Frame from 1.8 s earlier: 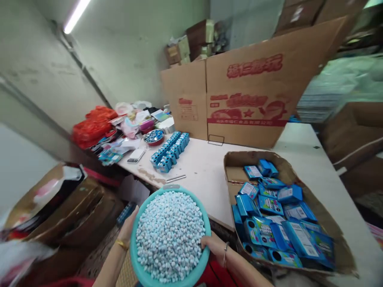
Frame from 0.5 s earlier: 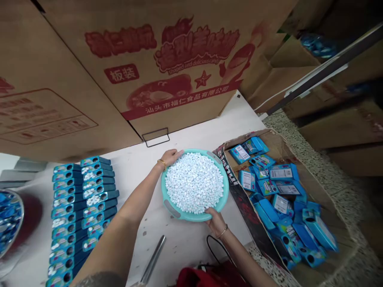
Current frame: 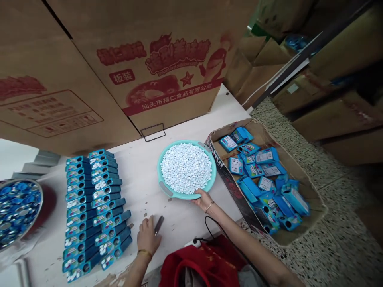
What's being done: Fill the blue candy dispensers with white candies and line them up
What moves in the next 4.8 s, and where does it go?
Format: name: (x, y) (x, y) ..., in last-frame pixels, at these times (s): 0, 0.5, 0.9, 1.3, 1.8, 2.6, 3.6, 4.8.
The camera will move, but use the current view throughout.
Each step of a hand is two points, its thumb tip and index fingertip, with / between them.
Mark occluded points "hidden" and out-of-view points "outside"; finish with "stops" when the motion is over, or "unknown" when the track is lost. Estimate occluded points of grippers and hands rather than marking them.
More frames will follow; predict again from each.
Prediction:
teal basket of white candies: (187, 169) (184, 186) stops
narrow metal scoop: (158, 226) (151, 222) (160, 222) (168, 211) (167, 199) (168, 214) (174, 201) (194, 188)
blue candy dispenser: (250, 189) (250, 189) (246, 179) (256, 161) (237, 210) (225, 191) (208, 178) (198, 185)
left hand: (155, 232)/(153, 216) (154, 225)/(152, 219) (176, 233)/(167, 225) (193, 216)/(186, 220) (182, 202)/(176, 207) (168, 232)/(167, 222) (180, 203)/(178, 197) (199, 196)/(197, 200)
right hand: (194, 191)/(192, 185) (196, 213)/(195, 213) (248, 180)/(250, 172) (277, 158)/(266, 157) (252, 208)/(241, 204) (234, 194)/(221, 191) (212, 183)/(209, 174) (209, 191)/(200, 182)

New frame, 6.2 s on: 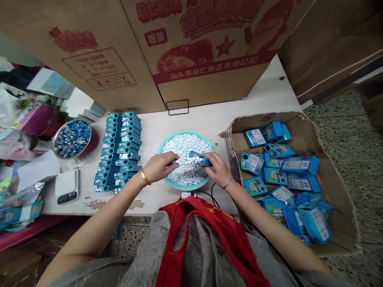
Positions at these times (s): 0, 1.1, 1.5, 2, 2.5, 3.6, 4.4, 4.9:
narrow metal scoop: (181, 162) (177, 166) (176, 165) (185, 158) (167, 168) (187, 159) (194, 150) (141, 114)
blue candy dispenser: (200, 159) (201, 155) (207, 154) (196, 160) (206, 156) (199, 160) (191, 156) (142, 117)
left hand: (178, 166)/(178, 161) (177, 170)/(179, 167) (172, 169)/(173, 165) (178, 162)/(178, 160) (164, 170)/(163, 169) (181, 164)/(180, 163) (184, 156)/(185, 148) (139, 117)/(141, 113)
right hand: (204, 165)/(200, 155) (200, 158)/(203, 150) (207, 162)/(210, 152) (199, 166)/(195, 156) (207, 163)/(207, 153) (202, 167)/(199, 156) (213, 160)/(212, 146) (246, 159)/(232, 152)

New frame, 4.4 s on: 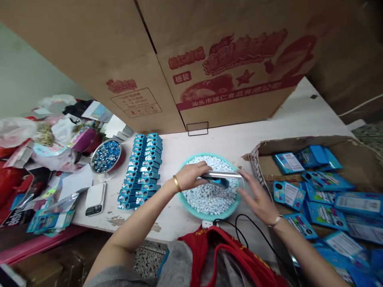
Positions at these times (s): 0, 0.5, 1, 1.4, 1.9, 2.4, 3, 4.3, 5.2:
narrow metal scoop: (220, 175) (166, 134) (185, 165) (192, 203) (197, 192) (205, 189) (213, 185) (201, 187) (195, 183)
blue candy dispenser: (218, 182) (167, 136) stops
blue candy dispenser: (288, 195) hidden hidden hidden (327, 183) (244, 187) (226, 184) (235, 179) (225, 185)
left hand: (209, 180)/(210, 171) (164, 136)/(166, 133) (179, 169)/(181, 165) (188, 210)/(189, 207) (202, 193)/(201, 189) (202, 194)/(202, 189) (206, 190)/(207, 185) (197, 191)/(196, 186) (188, 189)/(187, 187)
right hand: (242, 187)/(241, 171) (283, 187)/(263, 176) (287, 205)/(277, 201) (297, 218)/(280, 209) (317, 190)/(325, 185) (246, 195)/(244, 183) (232, 192)/(225, 180) (236, 187)/(237, 178) (228, 193)/(224, 182)

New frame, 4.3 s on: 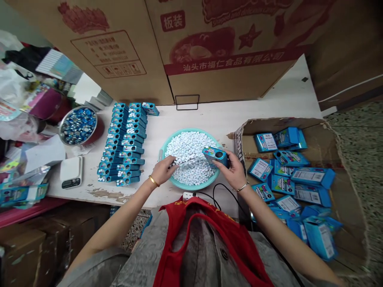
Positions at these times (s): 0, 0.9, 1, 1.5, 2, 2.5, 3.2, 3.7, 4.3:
narrow metal scoop: (183, 162) (177, 157) (169, 165) (179, 166) (191, 159) (172, 155) (184, 160) (196, 158) (182, 163)
blue candy dispenser: (215, 155) (204, 160) (206, 161) (215, 157) (205, 160) (209, 159) (218, 157) (201, 160) (218, 157)
left hand: (178, 166)/(178, 161) (168, 163)/(167, 161) (165, 168)/(165, 167) (181, 167)/(180, 163) (183, 164)/(183, 161) (166, 161)/(165, 160) (181, 165)/(181, 161) (185, 161)/(186, 160) (181, 166)/(181, 163)
right hand: (215, 162)/(217, 153) (207, 167)/(205, 157) (207, 167)/(206, 157) (212, 163)/(215, 154) (207, 166)/(205, 157) (210, 165)/(209, 154) (215, 162)/(217, 153) (205, 167)/(204, 157) (218, 164)/(220, 155)

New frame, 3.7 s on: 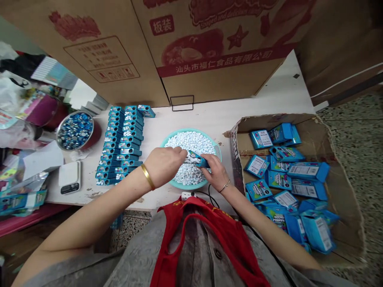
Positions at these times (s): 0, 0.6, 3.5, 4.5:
narrow metal scoop: (191, 158) (179, 164) (176, 173) (178, 161)
blue candy dispenser: (198, 159) (215, 156) (147, 116) (147, 116)
blue candy dispenser: (285, 154) (285, 154) hidden (204, 160)
left hand: (180, 161)/(182, 160) (178, 167)/(178, 164) (173, 178)/(174, 176) (175, 167)/(175, 162)
right hand: (201, 166)/(199, 156) (213, 163)/(215, 154) unknown

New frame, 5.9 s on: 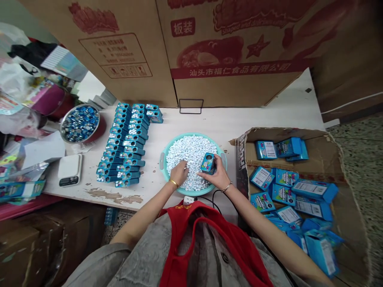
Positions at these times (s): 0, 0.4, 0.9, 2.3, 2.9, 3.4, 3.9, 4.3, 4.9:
narrow metal scoop: (185, 167) (185, 167) (197, 166) (192, 165) (181, 166) (187, 164) (194, 166) (197, 155) (175, 110)
blue candy dispenser: (208, 163) (211, 170) (202, 172) (203, 171) (210, 165) (210, 168) (200, 172) (200, 170) (173, 116)
blue candy dispenser: (266, 150) (266, 150) (266, 150) (266, 150) (266, 150) (266, 150) (266, 150) (266, 150) (266, 141)
left hand: (187, 169)/(188, 165) (182, 172)/(183, 166) (187, 168)/(188, 171) (182, 168)/(183, 166) (179, 169)/(180, 166) (182, 170)/(183, 165) (183, 170)/(185, 169) (196, 169)/(186, 164) (169, 118)/(166, 114)
right hand: (199, 175)/(212, 155) (202, 177)/(213, 159) (199, 178)/(203, 161) (198, 176)/(202, 160) (197, 173)/(212, 155) (199, 175)/(214, 157) (191, 178)/(202, 161) (186, 177)/(202, 158) (260, 134)/(272, 134)

